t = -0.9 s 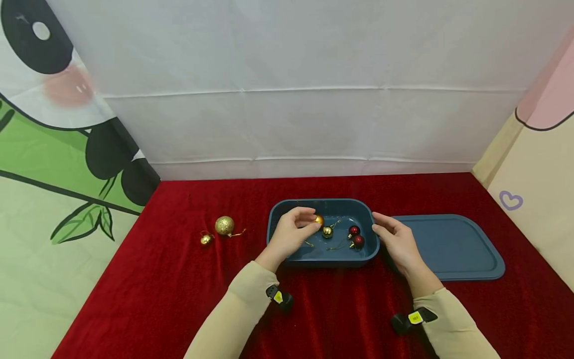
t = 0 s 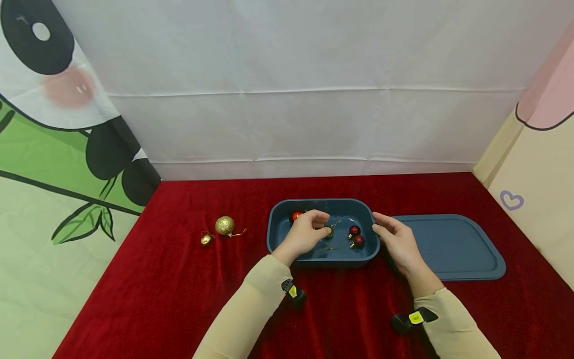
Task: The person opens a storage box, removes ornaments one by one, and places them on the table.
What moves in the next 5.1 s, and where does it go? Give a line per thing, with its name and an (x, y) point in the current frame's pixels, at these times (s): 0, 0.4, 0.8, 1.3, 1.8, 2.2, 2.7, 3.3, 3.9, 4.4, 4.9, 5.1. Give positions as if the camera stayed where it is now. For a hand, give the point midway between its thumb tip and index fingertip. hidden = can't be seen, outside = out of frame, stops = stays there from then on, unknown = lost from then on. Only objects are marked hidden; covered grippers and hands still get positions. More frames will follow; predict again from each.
small shiny gold ornament: (329, 232) (330, 232) (332, 235) (335, 240) (341, 239) (343, 244) (342, 239) (332, 231) (326, 227) (319, 223) (311, 222) (308, 220)
left hand: (322, 223) (324, 229) (326, 232) (329, 240) (338, 239) (339, 239) (337, 234) (324, 225) (315, 221) (310, 219) (302, 216) (299, 214)

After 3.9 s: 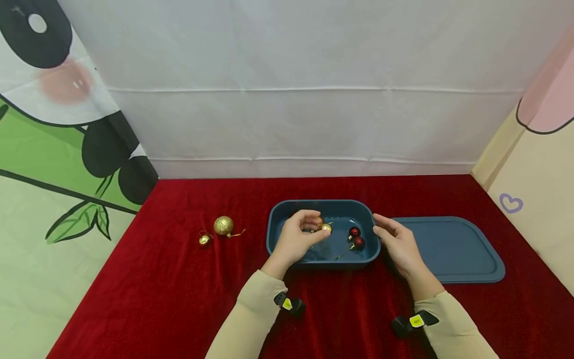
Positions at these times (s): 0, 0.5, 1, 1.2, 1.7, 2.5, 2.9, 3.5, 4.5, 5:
small shiny gold ornament: (326, 228) (320, 224) (312, 223) (309, 221) (296, 213) (275, 205) (263, 204) (252, 206) (255, 219) (256, 223)
left hand: (316, 222) (311, 220) (303, 217) (300, 215) (287, 208) (266, 202) (253, 200) (243, 203) (246, 215) (248, 218)

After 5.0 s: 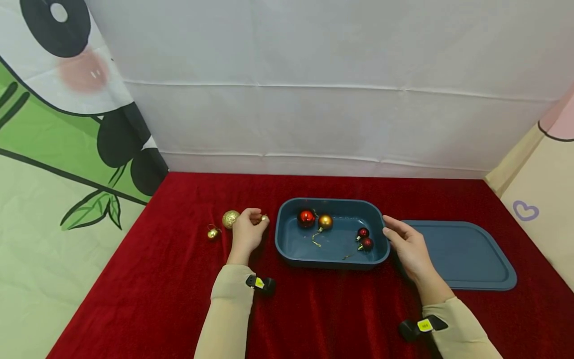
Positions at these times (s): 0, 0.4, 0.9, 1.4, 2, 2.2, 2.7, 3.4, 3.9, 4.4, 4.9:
left hand: (257, 214) (259, 215) (259, 210) (265, 201) (280, 200) (287, 203) (300, 209) (309, 215) (315, 216) (322, 218) (327, 219)

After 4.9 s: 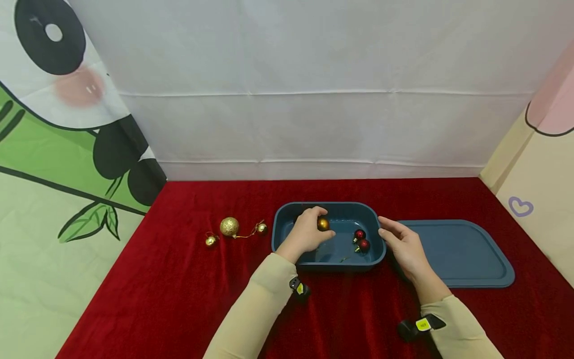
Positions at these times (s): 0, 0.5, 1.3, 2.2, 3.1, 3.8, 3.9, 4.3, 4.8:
matte orange-gold ornament: (323, 224) (329, 231) (333, 237) (313, 228) (307, 223) (295, 216) (293, 214) (283, 211) (271, 207)
left hand: (323, 222) (327, 228) (329, 230) (307, 222) (300, 216) (286, 209) (283, 208) (273, 204) (260, 201)

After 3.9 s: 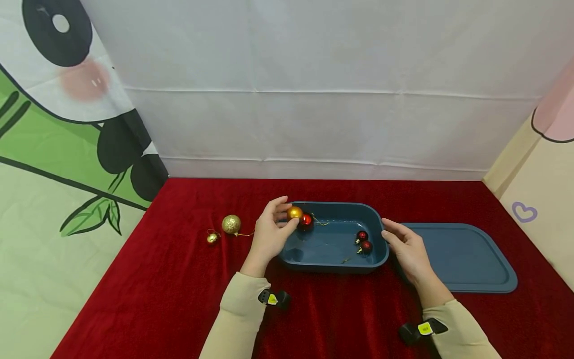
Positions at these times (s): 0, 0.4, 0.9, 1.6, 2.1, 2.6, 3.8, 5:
matte orange-gold ornament: (295, 214) (286, 211) (273, 206) (250, 202) (240, 204) (218, 208) (214, 222) (216, 225)
left hand: (286, 207) (275, 203) (262, 200) (237, 197) (227, 198) (205, 203) (205, 218) (204, 216)

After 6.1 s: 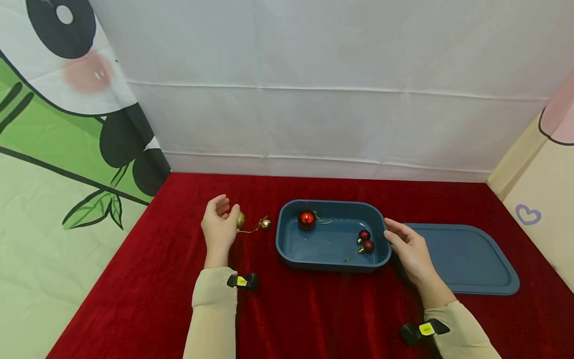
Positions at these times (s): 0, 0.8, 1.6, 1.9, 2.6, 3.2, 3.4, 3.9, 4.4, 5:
left hand: (224, 200) (246, 198) (274, 201) (293, 206) (322, 217) (345, 225) (351, 227) (361, 237) (364, 245) (365, 248)

